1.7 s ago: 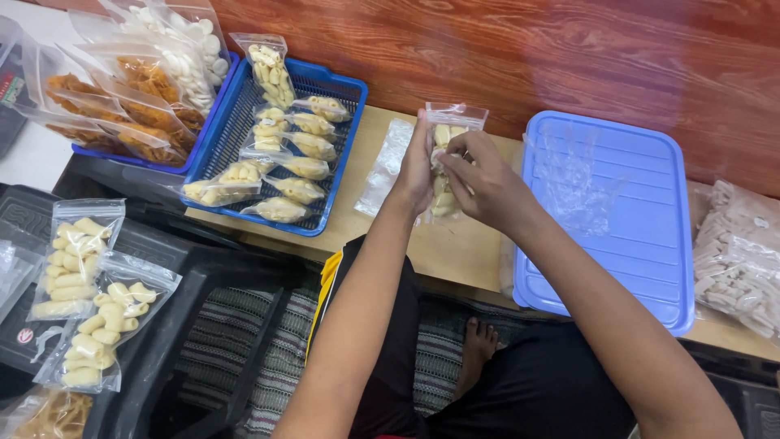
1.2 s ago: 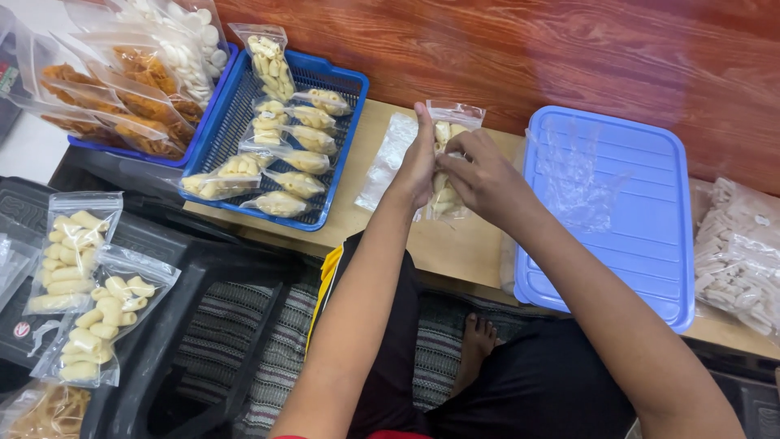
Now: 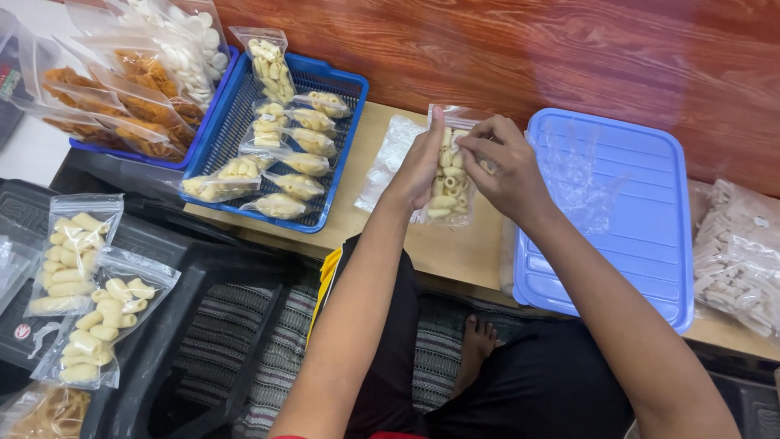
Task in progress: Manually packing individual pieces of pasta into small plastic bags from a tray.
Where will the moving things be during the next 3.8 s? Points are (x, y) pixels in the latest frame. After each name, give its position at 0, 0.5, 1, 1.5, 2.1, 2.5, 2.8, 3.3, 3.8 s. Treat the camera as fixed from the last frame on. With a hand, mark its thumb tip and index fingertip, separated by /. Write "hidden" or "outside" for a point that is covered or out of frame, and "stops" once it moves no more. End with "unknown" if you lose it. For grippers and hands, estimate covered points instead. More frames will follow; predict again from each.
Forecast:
zip bag of tube pasta: (451, 171) (457, 170) (461, 181) (452, 169) (441, 162) (422, 157) (395, 161) (359, 196) (320, 190)
crumpled white tissue: (482, 172) (506, 138) (504, 145) (499, 159) (473, 195) (465, 203) (460, 189) (443, 220) (404, 232)
left hand: (442, 104)/(475, 135) (453, 113)/(482, 164) (469, 125)/(489, 178) (430, 112)/(458, 156) (404, 112)/(442, 144) (378, 113)/(417, 136) (348, 102)/(380, 131) (374, 145)/(370, 177) (345, 164)/(344, 167)
right hand: (463, 148)/(459, 146) (489, 138)/(487, 136) (475, 141)/(471, 138) (466, 155)/(460, 151) (443, 189)/(440, 186) (441, 186)/(437, 185) (451, 182)/(449, 179) (459, 212)/(450, 204) (428, 182)/(430, 164)

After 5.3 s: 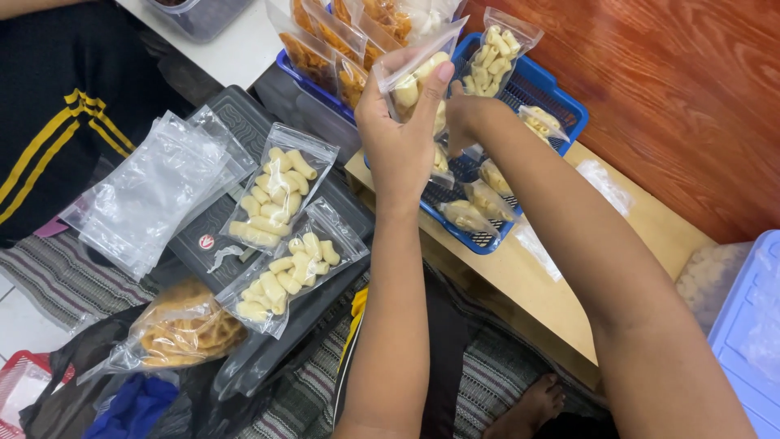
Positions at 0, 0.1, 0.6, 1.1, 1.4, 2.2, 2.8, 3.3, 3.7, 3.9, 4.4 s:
zip bag of tube pasta: (420, 88) (417, 85) (405, 88) (396, 85) (391, 85) (392, 86) (398, 87) (405, 86) (409, 88) (422, 92) (448, 79)
zip bag of pale pasta pieces: (439, 162) (439, 162) (439, 162) (439, 162) (423, 153) hidden hidden hidden hidden hidden (377, 148)
left hand: (445, 68)/(427, 57) (437, 69)/(419, 55) (428, 67)/(407, 53) (405, 68)/(384, 48) (396, 69)/(373, 50) (397, 70)/(374, 49) (407, 67)/(387, 51) (417, 68)/(395, 45) (418, 66)/(398, 47) (412, 60)/(402, 48) (460, 56)/(448, 31)
right hand: (452, 158)/(454, 79) (451, 147)/(442, 109) (411, 128)/(413, 102) (440, 136)/(389, 116) (416, 187)/(398, 113) (394, 155)/(385, 135) (405, 144)/(407, 140) (412, 136)/(412, 137) (424, 153)/(415, 119) (478, 77)/(457, 38) (476, 58)/(457, 45)

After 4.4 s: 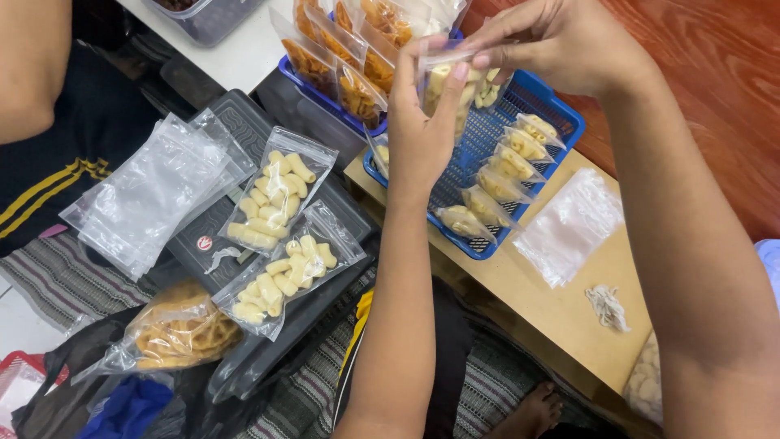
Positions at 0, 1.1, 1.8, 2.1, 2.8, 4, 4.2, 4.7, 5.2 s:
zip bag of tube pasta: (448, 88) (457, 88) (451, 98) (447, 106) (459, 111) (454, 114) (455, 115) (439, 104) (471, 116)
left hand: (460, 66)/(450, 42) (464, 115)/(454, 106) (467, 117)/(455, 108) (466, 118)/(455, 109) (469, 120)/(456, 111) (467, 124)/(453, 109) (468, 125)/(453, 110) (453, 142)/(455, 87) (463, 141)/(454, 96)
right hand: (476, 68)/(458, 56) (478, 71)/(476, 84) (474, 95)/(455, 76) (442, 105)/(455, 82) (455, 121)/(459, 89) (431, 122)/(456, 101) (437, 113)/(456, 100) (440, 89)/(457, 108) (480, 97)/(473, 91)

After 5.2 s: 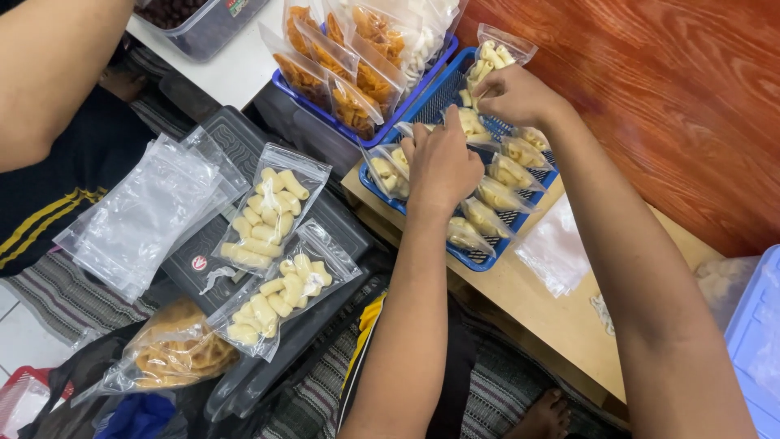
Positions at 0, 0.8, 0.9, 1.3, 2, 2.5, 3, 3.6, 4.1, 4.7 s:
zip bag of tube pasta: (469, 124) (458, 119) (458, 111) (455, 113) (447, 123) (449, 123) (449, 123) (456, 118) (449, 123) (451, 124)
zip bag of short tube pasta: (494, 61) (494, 61) (494, 61) (494, 61) (494, 61) (485, 70) (483, 78) (487, 78) (488, 79) (493, 66)
left hand: (462, 151)/(451, 106) (448, 151)/(432, 116) (447, 149)/(435, 111) (455, 158)/(450, 92) (449, 156)/(441, 96) (451, 147)/(433, 102) (454, 145)/(451, 140) (460, 138)/(443, 96) (450, 138)/(432, 112) (452, 121)/(437, 93)
right hand: (478, 105)/(471, 98) (457, 139)/(446, 114) (454, 119)/(448, 104) (452, 106)/(449, 101) (445, 106)/(450, 97) (518, 45)/(515, 19) (517, 52)/(508, 65) (521, 55)/(515, 65) (522, 56)/(514, 64) (525, 45)/(522, 52)

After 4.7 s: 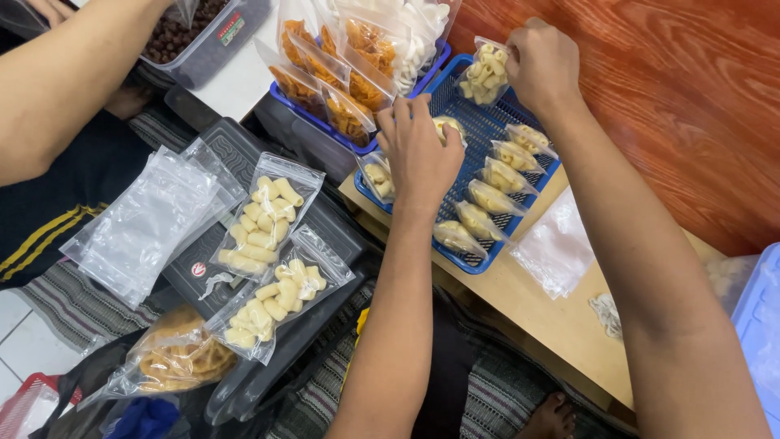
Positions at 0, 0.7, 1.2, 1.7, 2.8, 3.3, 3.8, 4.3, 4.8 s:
crumpled white tissue: (606, 313) (606, 313) (606, 313) hidden (777, 268) (766, 250) outside (777, 273) (741, 269)
zip bag of short tube pasta: (485, 72) (659, 104) (699, 223) (668, 258) (688, 279) (709, 289) (738, 304) (701, 282) (680, 280)
left hand: (445, 127)/(429, 100) (633, 167)/(608, 89) (699, 244)/(675, 215) (676, 275)/(660, 214) (701, 295)/(683, 237) (743, 319)/(746, 236) (761, 319)/outside (722, 295)/(754, 270) (706, 286)/(746, 264)
right hand: (518, 50)/(515, 57) (741, 85)/(726, 87) outside (596, 320)/(588, 282) outside (751, 253)/(770, 247) outside (763, 272)/(776, 268) (731, 270)/(740, 266)

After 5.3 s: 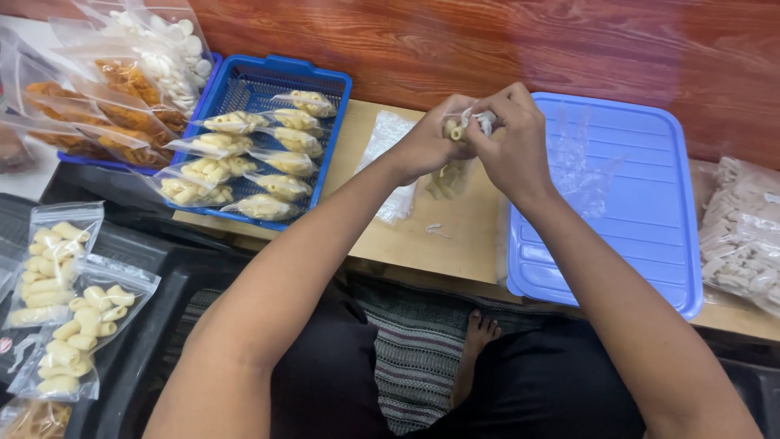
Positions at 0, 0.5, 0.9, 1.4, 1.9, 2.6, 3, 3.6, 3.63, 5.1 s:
crumpled white tissue: (483, 121) (484, 115) (467, 120) (457, 117) hidden hidden hidden hidden hidden (430, 133)
zip bag of short tube pasta: (452, 152) (451, 152) (441, 150) (440, 160) (431, 139) (421, 128) (417, 125) (411, 132) (412, 132) (415, 142)
left hand: (479, 154)/(486, 106) (478, 152)/(479, 105) (463, 151)/(471, 109) (441, 117)/(468, 85) (420, 84)/(453, 86) (401, 76)/(440, 74) (395, 72)/(432, 69) (390, 71)/(429, 75) (391, 72)/(430, 79) (419, 67)/(437, 108)
right hand: (472, 122)/(472, 115) (475, 115)/(483, 106) (460, 121)/(464, 111) (451, 118)/(451, 109) (418, 160)/(417, 161) (400, 175)/(408, 182) (402, 178)/(401, 183) (413, 178)/(417, 180) (414, 172)/(418, 173) (433, 139)/(425, 128)

